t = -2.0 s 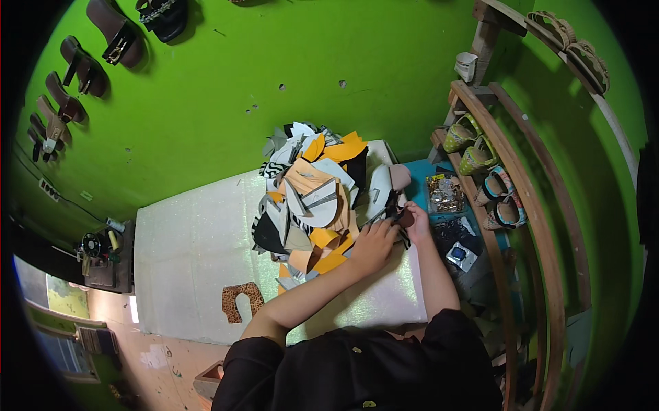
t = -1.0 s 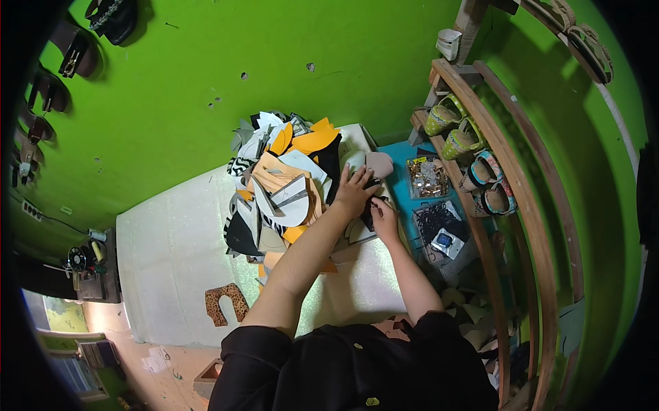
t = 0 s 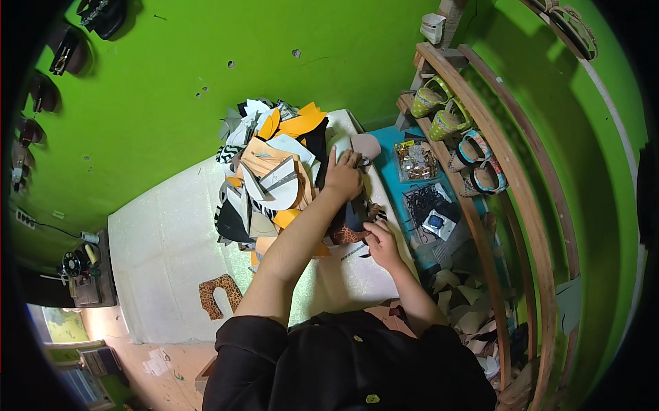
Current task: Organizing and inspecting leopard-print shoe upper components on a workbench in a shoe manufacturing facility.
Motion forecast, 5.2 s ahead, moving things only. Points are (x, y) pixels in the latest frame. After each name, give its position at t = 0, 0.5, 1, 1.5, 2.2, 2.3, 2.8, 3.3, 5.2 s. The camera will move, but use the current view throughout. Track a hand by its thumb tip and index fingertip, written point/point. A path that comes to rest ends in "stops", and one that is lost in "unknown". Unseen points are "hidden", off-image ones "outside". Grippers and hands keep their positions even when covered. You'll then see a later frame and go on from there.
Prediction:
leopard-print shoe upper piece: hidden hidden hidden hidden hidden (362, 202) (365, 201) (370, 246) (151, 320)
leopard-print shoe upper piece: (350, 232) (343, 275) (298, 286) (267, 281) stops
left hand: (361, 180)/(359, 168) (346, 286)/(350, 256) (293, 289)/(286, 271) (363, 210)/(370, 184) (356, 199)/(351, 176) (355, 197)/(351, 175) (356, 190)/(362, 185) (360, 191)/(365, 183) (191, 291)/(189, 283)
right hand: (368, 236)/(365, 225) (348, 273)/(345, 264) (341, 228)/(341, 221) (365, 185)/(363, 185) (368, 198)/(367, 198) (367, 202)/(366, 201) (372, 210)/(371, 208) (385, 240)/(383, 239) (215, 198)/(218, 199)

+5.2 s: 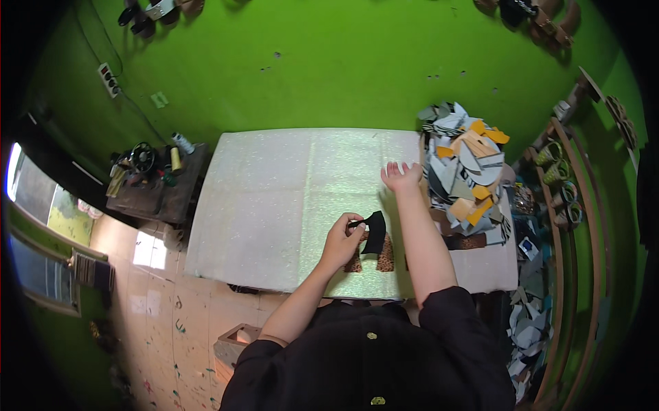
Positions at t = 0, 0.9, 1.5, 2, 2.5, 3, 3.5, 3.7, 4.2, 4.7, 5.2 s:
leopard-print shoe upper piece: (374, 226) (347, 197) (398, 211) (381, 214) (382, 220) (389, 227) stops
leopard-print shoe upper piece: (432, 241) (432, 241) (432, 241) (432, 241) (432, 241) (432, 241) (430, 241) (429, 240) (457, 218) (428, 228) (389, 226)
left hand: (363, 228)/(360, 221) (363, 250)/(362, 239) (353, 242)/(353, 235) (352, 238)/(346, 227) (360, 259)/(347, 233) (356, 252)/(346, 231) (364, 236)/(360, 222) (368, 236)/(366, 224) (380, 238)/(382, 233) (387, 230)/(391, 207) (379, 236)/(381, 236)
right hand: (404, 159)/(400, 162) (376, 248)/(371, 240) (383, 248)/(385, 253) (380, 241)/(383, 251) (373, 257)/(390, 236) (383, 255)/(395, 238) (431, 252)/(442, 246) (438, 246)/(442, 242) (467, 225)/(470, 221) (440, 238)/(437, 233) (411, 238)/(407, 230)

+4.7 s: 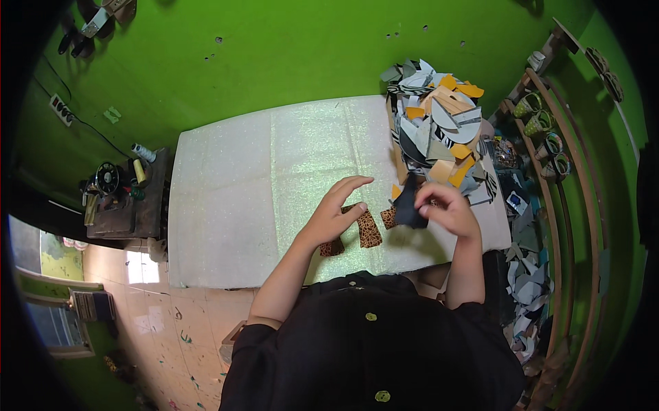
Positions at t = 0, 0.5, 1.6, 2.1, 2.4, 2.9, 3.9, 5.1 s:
leopard-print shoe upper piece: (410, 203) (365, 205) (348, 212) (345, 211) (345, 211) (353, 215) (353, 215) hidden
leopard-print shoe upper piece: (390, 218) (390, 218) (390, 218) (390, 218) (390, 218) (390, 218) (408, 185) (353, 205)
left hand: (365, 206)/(366, 181) (358, 214)/(360, 213) (334, 212)/(324, 220) (341, 235)/(333, 211) (334, 238)/(330, 214) (345, 224)/(347, 211) (381, 221)/(386, 184) (342, 228)/(335, 209)
right hand: (425, 209)/(421, 204) (393, 211)/(388, 203) (356, 207)/(361, 203) (357, 223)/(357, 206) (356, 232)/(355, 212) (350, 224)/(348, 207) (390, 211)/(386, 206) (352, 225)/(355, 204)

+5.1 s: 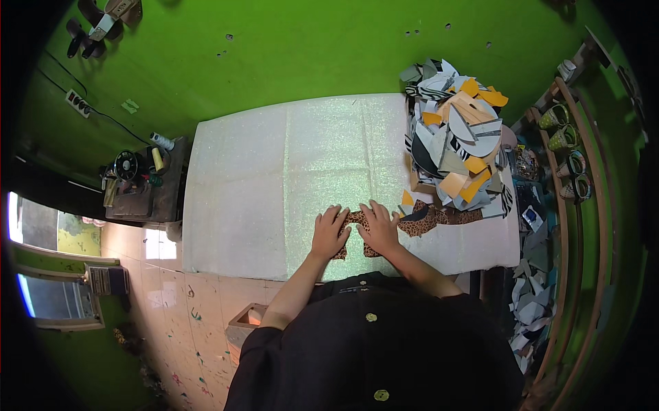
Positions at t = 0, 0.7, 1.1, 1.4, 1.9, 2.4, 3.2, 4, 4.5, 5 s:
leopard-print shoe upper piece: (417, 219) (417, 219) (417, 219) (417, 222) (394, 223) (335, 265) (353, 222) (357, 217) (374, 230) (374, 230)
leopard-print shoe upper piece: (457, 217) (457, 217) (457, 217) (457, 217) (457, 217) (457, 217) (457, 217) (457, 217) (449, 217) (379, 226)
left hand: (350, 229)/(345, 209) (353, 226)/(353, 209) (346, 221)/(348, 203) (349, 208)/(349, 190) (362, 223)/(360, 202) (342, 244)/(340, 237) (340, 218)/(333, 221) (351, 234)/(346, 214) (357, 227)/(354, 208) (368, 222)/(370, 201)
right hand: (361, 227)/(365, 206) (357, 228)/(357, 208) (386, 228)/(388, 213) (428, 219)/(437, 214) (391, 218)/(393, 214) (360, 232)/(358, 226) (370, 216)/(370, 208) (364, 233)/(361, 216) (442, 218)/(450, 216) (389, 219)/(384, 211)

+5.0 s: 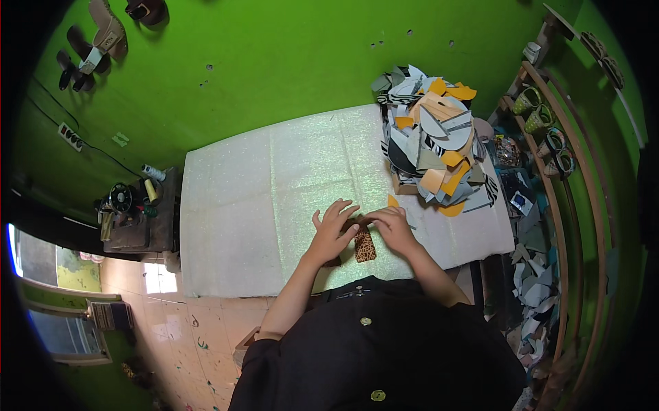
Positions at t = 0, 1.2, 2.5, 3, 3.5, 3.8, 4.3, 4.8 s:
leopard-print shoe upper piece: (358, 222) (340, 225) stops
left hand: (355, 228)/(356, 209) (331, 229)/(322, 236) (338, 243)/(333, 226) (336, 242)/(330, 225) (330, 236)/(320, 219) (339, 218)/(326, 200) (411, 208)/(406, 186) (413, 204)/(412, 191)
right hand: (377, 223)/(370, 217) (361, 220)/(365, 216) (353, 240)/(352, 222) (353, 248)/(348, 230) (344, 245)/(341, 227) (366, 239)/(365, 226) (446, 209)/(448, 199) (445, 196)/(443, 184)

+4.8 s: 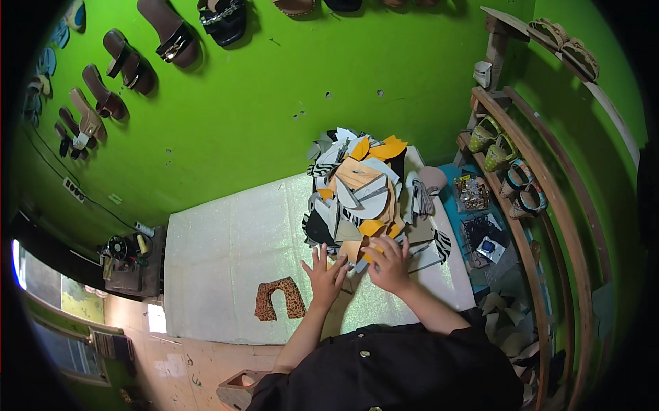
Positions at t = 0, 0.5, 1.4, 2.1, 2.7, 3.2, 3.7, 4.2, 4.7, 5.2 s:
bunch of white, grey and orange cut pieces: (361, 189) (361, 189) (355, 195) (351, 202) (345, 207) (342, 202) (347, 230) (345, 229) (350, 228) (359, 223)
left hand: (347, 270)/(345, 257) (325, 243)/(316, 234) (329, 220)/(321, 207) (303, 206)/(315, 201) (303, 222)/(308, 217) (336, 199)/(309, 175) (351, 241)/(336, 219) (344, 244)/(334, 228) (343, 232)/(336, 222) (350, 226)/(346, 213)
right hand: (374, 261)/(368, 251) (376, 201)/(376, 178) (373, 199)/(396, 169) (370, 202)/(381, 182) (354, 232)/(347, 210) (370, 210)/(367, 194) (365, 250)/(356, 239) (363, 205)/(354, 202) (358, 196)/(359, 192) (367, 166)/(367, 164)

